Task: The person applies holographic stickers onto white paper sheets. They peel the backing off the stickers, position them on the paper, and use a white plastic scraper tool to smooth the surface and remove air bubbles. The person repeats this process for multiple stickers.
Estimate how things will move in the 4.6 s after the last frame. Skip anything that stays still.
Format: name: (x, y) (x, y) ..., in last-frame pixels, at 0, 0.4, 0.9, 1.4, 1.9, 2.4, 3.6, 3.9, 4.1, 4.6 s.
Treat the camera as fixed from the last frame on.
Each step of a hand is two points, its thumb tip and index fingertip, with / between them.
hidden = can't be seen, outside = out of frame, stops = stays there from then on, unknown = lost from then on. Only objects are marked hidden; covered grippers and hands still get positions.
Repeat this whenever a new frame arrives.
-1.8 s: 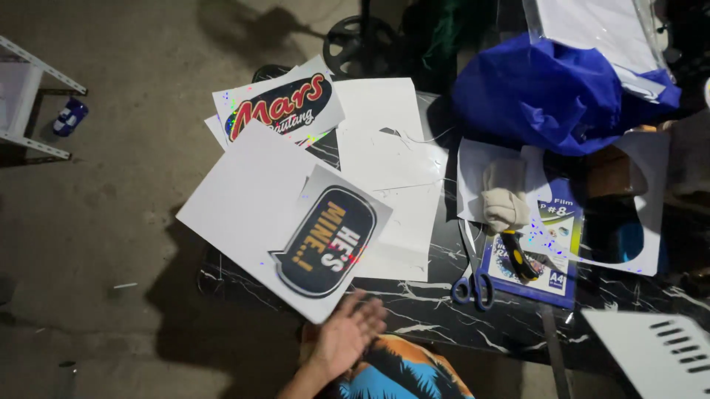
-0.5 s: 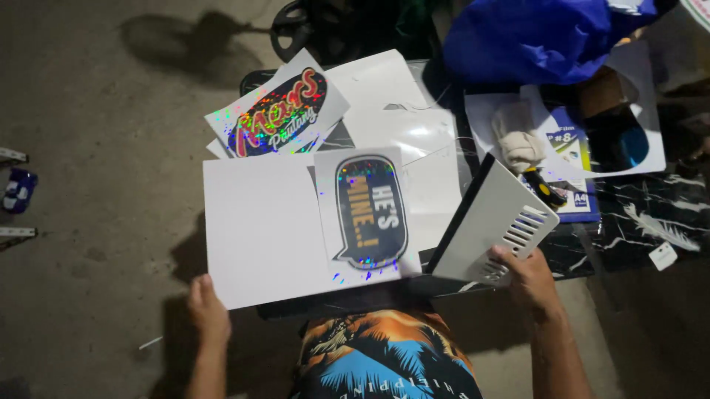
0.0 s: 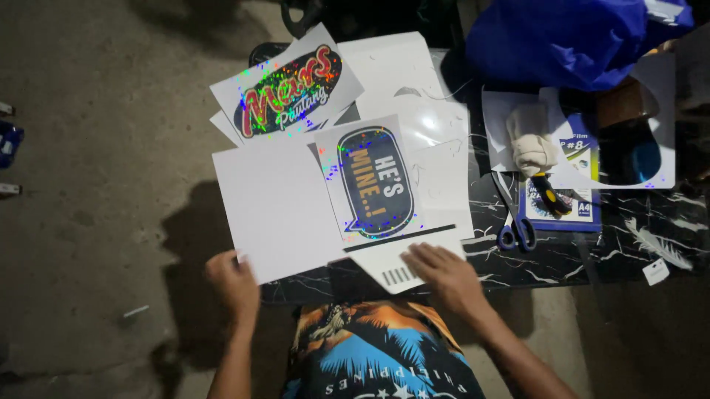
"HE'S MINE" holographic sticker: (371, 182) (371, 186) (371, 186) (371, 186) (381, 186) (416, 269) (385, 196) (385, 196) (385, 194) (376, 192)
white plastic scraper: (404, 257) (394, 262) (393, 263) (394, 259) (395, 259) hidden (387, 237) (394, 250) (389, 227) (393, 251)
white sticker backing paper: hidden hidden hidden hidden hidden (388, 232) (356, 182) (356, 177) (362, 173) (363, 156)
left hand: (251, 257)/(244, 254) (331, 238)/(322, 211) (333, 245)/(331, 216) (331, 246)/(335, 218) (328, 185)/(328, 186) (369, 234)/(363, 221) (352, 182)/(347, 179) (347, 178)/(345, 172) (348, 175)/(346, 169) (336, 181)/(343, 169)
right hand: (419, 280)/(407, 251) (392, 294)/(392, 258) (387, 299)/(392, 258) (389, 297)/(394, 254) (392, 303)/(395, 254) (398, 284)/(407, 261) (398, 262)/(389, 238) (399, 282)/(393, 246) (397, 245)/(387, 226) (400, 264)/(393, 246)

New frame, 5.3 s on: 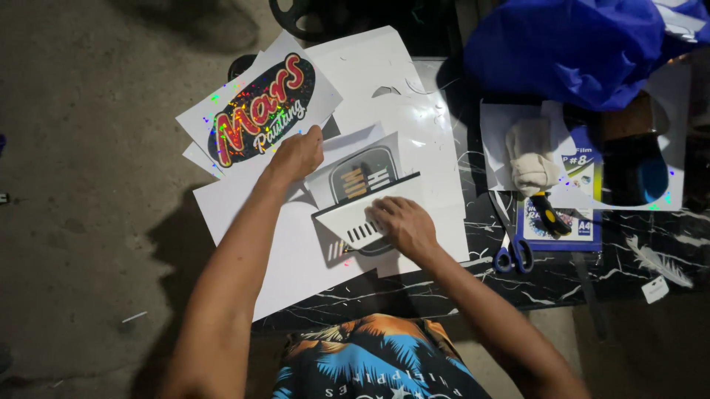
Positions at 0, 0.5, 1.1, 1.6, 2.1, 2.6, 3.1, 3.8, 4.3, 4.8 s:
large white sheet: (314, 227) (314, 227) (314, 227) (322, 250) (324, 239) stops
"HE'S MINE" holographic sticker: (365, 203) (359, 197) (359, 196) (378, 233) (374, 228) (373, 229) (377, 220) stops
white plastic scraper: (368, 211) (364, 205) (364, 207) (382, 242) (374, 226) (372, 222) (376, 221) (375, 218) (372, 214) (362, 175)
white sticker backing paper: (351, 144) (342, 133) (341, 136) (369, 175) (363, 158) (352, 147) (328, 62) (540, 139) (530, 149) (530, 149)
left hand: (318, 146)/(313, 139) (309, 138)/(310, 134) (321, 155)/(317, 141) (341, 182)/(340, 174) (329, 158)/(335, 149) (323, 138)/(329, 134) (270, 60)/(270, 51) (527, 169)/(511, 137) (344, 276)/(329, 251) (339, 273)/(322, 239)
right hand: (382, 225)/(370, 208) (377, 223)/(364, 203) (379, 223)/(365, 202) (390, 257)/(382, 237) (384, 252)/(373, 223) (384, 244)/(375, 219) (383, 251)/(376, 220) (380, 234)/(381, 222) (375, 247)/(373, 213) (366, 186)/(362, 169)

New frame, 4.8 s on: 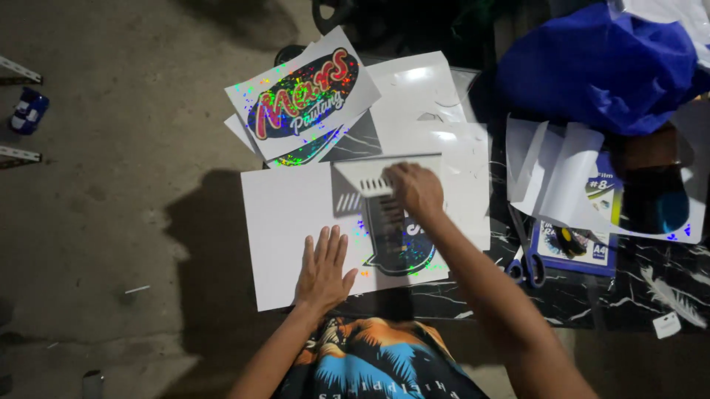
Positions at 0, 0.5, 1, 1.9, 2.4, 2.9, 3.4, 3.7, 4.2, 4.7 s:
white plastic scraper: (386, 175) (409, 271) (390, 173) (400, 273) (382, 171) (428, 192) (395, 268) (398, 270) (391, 218) (390, 230)
left hand: (354, 270)/(341, 235) (352, 270)/(338, 234) (352, 268)/(340, 230) (335, 254)/(321, 221) (339, 255)/(325, 220) (338, 252)/(324, 219) (331, 249)/(324, 217) stops
right hand: (389, 186)/(387, 170) (422, 285)/(411, 263) (403, 181)/(399, 173) (412, 287)/(405, 266) (391, 177)/(385, 166) (435, 188)/(446, 176) (402, 275)/(407, 267) (421, 294)/(406, 273) (404, 238)/(396, 217) (404, 239)/(396, 234)

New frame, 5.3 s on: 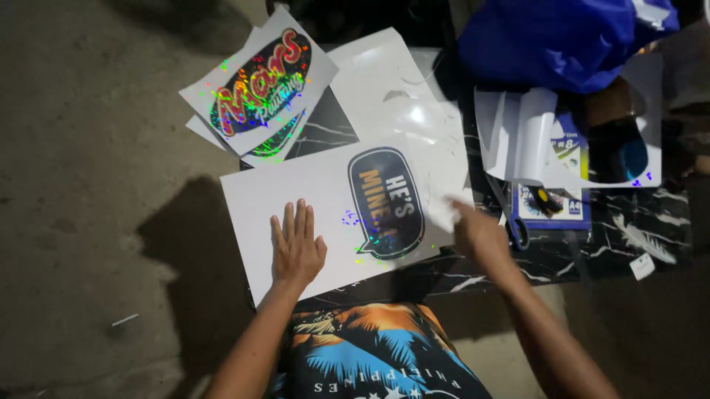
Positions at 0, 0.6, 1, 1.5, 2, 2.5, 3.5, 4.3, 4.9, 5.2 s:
white plastic scraper: (449, 211) (451, 167) (445, 162) (452, 188) stops
"SHE'S MINE" holographic sticker: (260, 126) (260, 126) (238, 95) (190, 89) (212, 212) (372, 253) (351, 286) (343, 285) stops
"Mars Pautang" holographic sticker: (259, 82) (259, 82) (239, 61) (282, 76) (280, 117) stops
left hand: (321, 237)/(308, 206) (225, 155)/(208, 149) (193, 109)/(193, 123) (161, 87)/(160, 94) (150, 221)/(161, 228) (254, 278)/(275, 268) (324, 282)/(330, 277) (326, 291)/(327, 291) stops
right hand: (458, 225)/(450, 204) (435, 192)/(449, 161) (438, 222)/(453, 196) (428, 231)/(441, 204) (400, 244)/(396, 215) (420, 226)/(410, 210) (337, 299)/(337, 289) (338, 300)/(337, 292) (340, 294)/(340, 287) (339, 294)/(340, 290)

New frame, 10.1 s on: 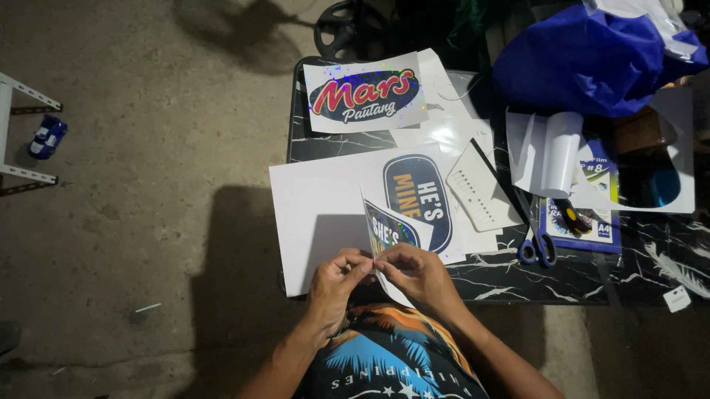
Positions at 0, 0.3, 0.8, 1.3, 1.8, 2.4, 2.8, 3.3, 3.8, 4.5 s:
"SHE'S MINE" holographic sticker: (393, 239) (400, 235) (307, 208) (323, 226) (325, 230) stops
left hand: (369, 266)/(372, 269) (372, 267)/(373, 265) (324, 265)/(323, 262) (375, 245)/(370, 244) (370, 258)/(366, 257) (371, 242)/(365, 243) (371, 245)/(363, 246) (368, 222)/(363, 228) (359, 224)/(360, 219) (359, 237)/(361, 215)
right hand: (381, 268)/(379, 265) (381, 267)/(381, 261) (349, 267)/(347, 264) (391, 241)/(392, 238) (387, 242)/(386, 235) (388, 241)/(385, 233) (383, 228)/(381, 216) (388, 224)/(384, 215) (389, 225)/(384, 216) (376, 229)/(372, 210)

